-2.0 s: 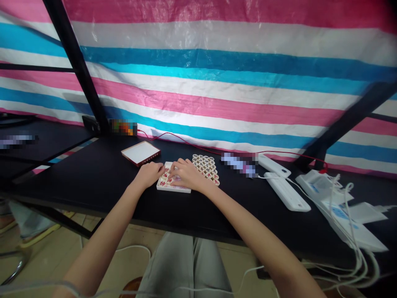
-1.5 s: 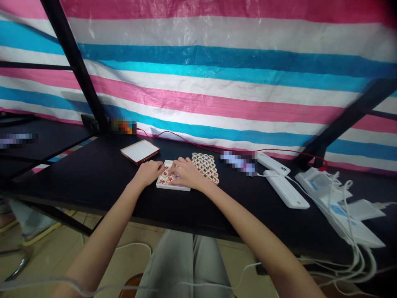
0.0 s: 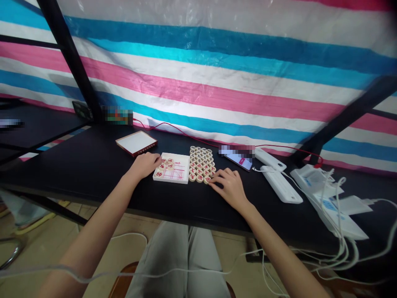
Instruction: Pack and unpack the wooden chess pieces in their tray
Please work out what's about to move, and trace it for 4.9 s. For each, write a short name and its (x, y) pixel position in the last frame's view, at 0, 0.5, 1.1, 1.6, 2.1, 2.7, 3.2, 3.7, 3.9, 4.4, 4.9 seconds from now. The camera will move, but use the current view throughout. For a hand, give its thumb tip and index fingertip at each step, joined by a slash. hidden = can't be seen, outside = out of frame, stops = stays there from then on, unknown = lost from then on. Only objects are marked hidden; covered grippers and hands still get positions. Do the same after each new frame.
round wooden chess piece: (171, 162) (171, 162) (171, 162) (173, 168) (217, 181) (215, 181) stops
round wooden chess piece: (166, 165) (166, 165) (166, 165) (166, 165) (166, 165) (166, 165) (166, 165) (170, 163) (170, 163) (195, 185) (191, 184)
right hand: (211, 182)/(211, 183) (210, 182)/(210, 182) (174, 172)/(172, 167) (172, 173)/(176, 172) (218, 184)/(221, 184) (220, 184)/(215, 183) (180, 168)/(178, 164) (171, 164)/(170, 163) (170, 162)/(172, 163) (195, 186)/(198, 187) (196, 188)/(192, 186)

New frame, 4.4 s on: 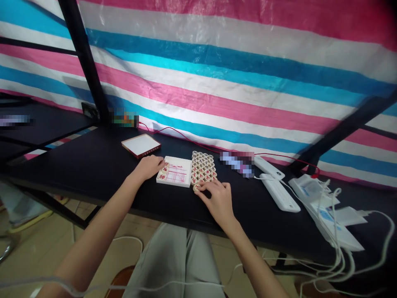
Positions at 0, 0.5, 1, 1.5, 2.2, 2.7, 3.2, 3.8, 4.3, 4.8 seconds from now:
round wooden chess piece: (164, 170) (164, 170) (164, 170) (165, 169) (204, 185) (202, 191) stops
right hand: (197, 189)/(200, 191) (198, 191)/(193, 189) (186, 178)/(182, 174) (164, 174)/(166, 173) (204, 188)/(203, 182) (209, 194)/(206, 191) (209, 196)/(203, 190) (204, 190)/(205, 192) (202, 189)/(202, 186) (165, 185)/(162, 183)

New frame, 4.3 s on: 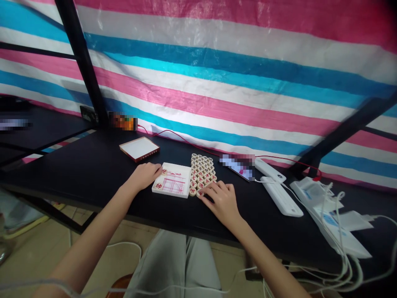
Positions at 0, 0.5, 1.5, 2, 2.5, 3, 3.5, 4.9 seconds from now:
round wooden chess piece: (159, 185) (160, 186) (203, 190) (208, 197) stops
round wooden chess piece: (164, 171) (164, 171) (164, 171) (164, 171) (164, 171) (164, 171) (166, 172) (217, 198)
right hand: (201, 194)/(201, 191) (163, 190)/(160, 188) (206, 193)/(203, 190) (215, 200)/(210, 198) (214, 199)/(208, 196) (196, 184)/(191, 181) (164, 174)/(167, 173) (221, 201)/(217, 198)

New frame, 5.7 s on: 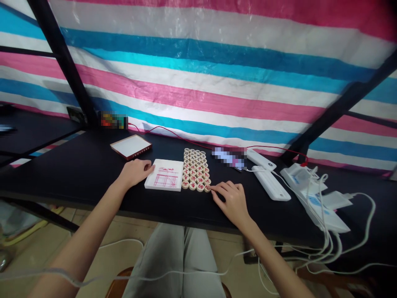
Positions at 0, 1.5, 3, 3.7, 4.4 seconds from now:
white square tray: (164, 175) (175, 151) (160, 149) (157, 147) (157, 145)
folded paper chessboard with red lines: (166, 177) (173, 153) (154, 153) (153, 153) (151, 155)
left hand: (154, 167)/(147, 172) (162, 146)/(158, 148) (137, 136)/(134, 140) (139, 140)/(137, 141) (149, 159)/(151, 147)
right hand: (214, 191)/(209, 188) (217, 177)/(214, 180) (219, 177)/(215, 179) (214, 187)/(210, 186) (216, 185)/(212, 187)

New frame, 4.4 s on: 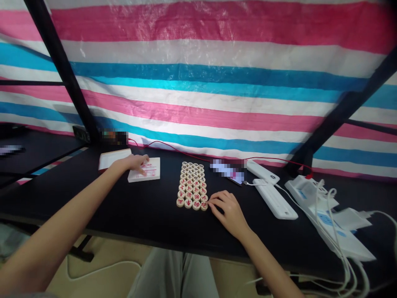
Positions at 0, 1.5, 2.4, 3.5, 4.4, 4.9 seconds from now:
white square tray: (145, 169) (145, 169) (131, 169) (135, 168) (139, 168) (139, 168)
folded paper chessboard with red lines: (146, 171) (163, 174) (164, 175) (164, 175) (172, 176) (170, 176)
left hand: (146, 175)/(148, 162) (161, 167)/(160, 166) (150, 172)/(154, 164) (154, 173)/(157, 165) (168, 181)/(172, 178) (166, 182)/(171, 179)

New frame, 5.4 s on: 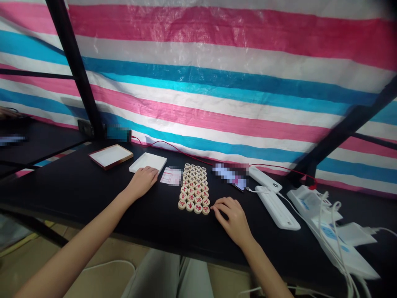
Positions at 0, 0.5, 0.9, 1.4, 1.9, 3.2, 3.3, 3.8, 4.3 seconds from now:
folded paper chessboard with red lines: (171, 176) (171, 176) (171, 176) (172, 178) hidden (151, 166) stops
left hand: (158, 175)/(160, 174) (161, 177)/(159, 178) (158, 172)/(158, 170) (145, 163)/(146, 168) (146, 163)/(147, 169) (134, 166)/(133, 161) (135, 167)/(133, 161) (140, 170)/(138, 162) (142, 170)/(140, 162)
right hand: (216, 208)/(213, 212) (216, 209)/(213, 211) (217, 201)/(213, 203) (171, 176)/(172, 164) unknown

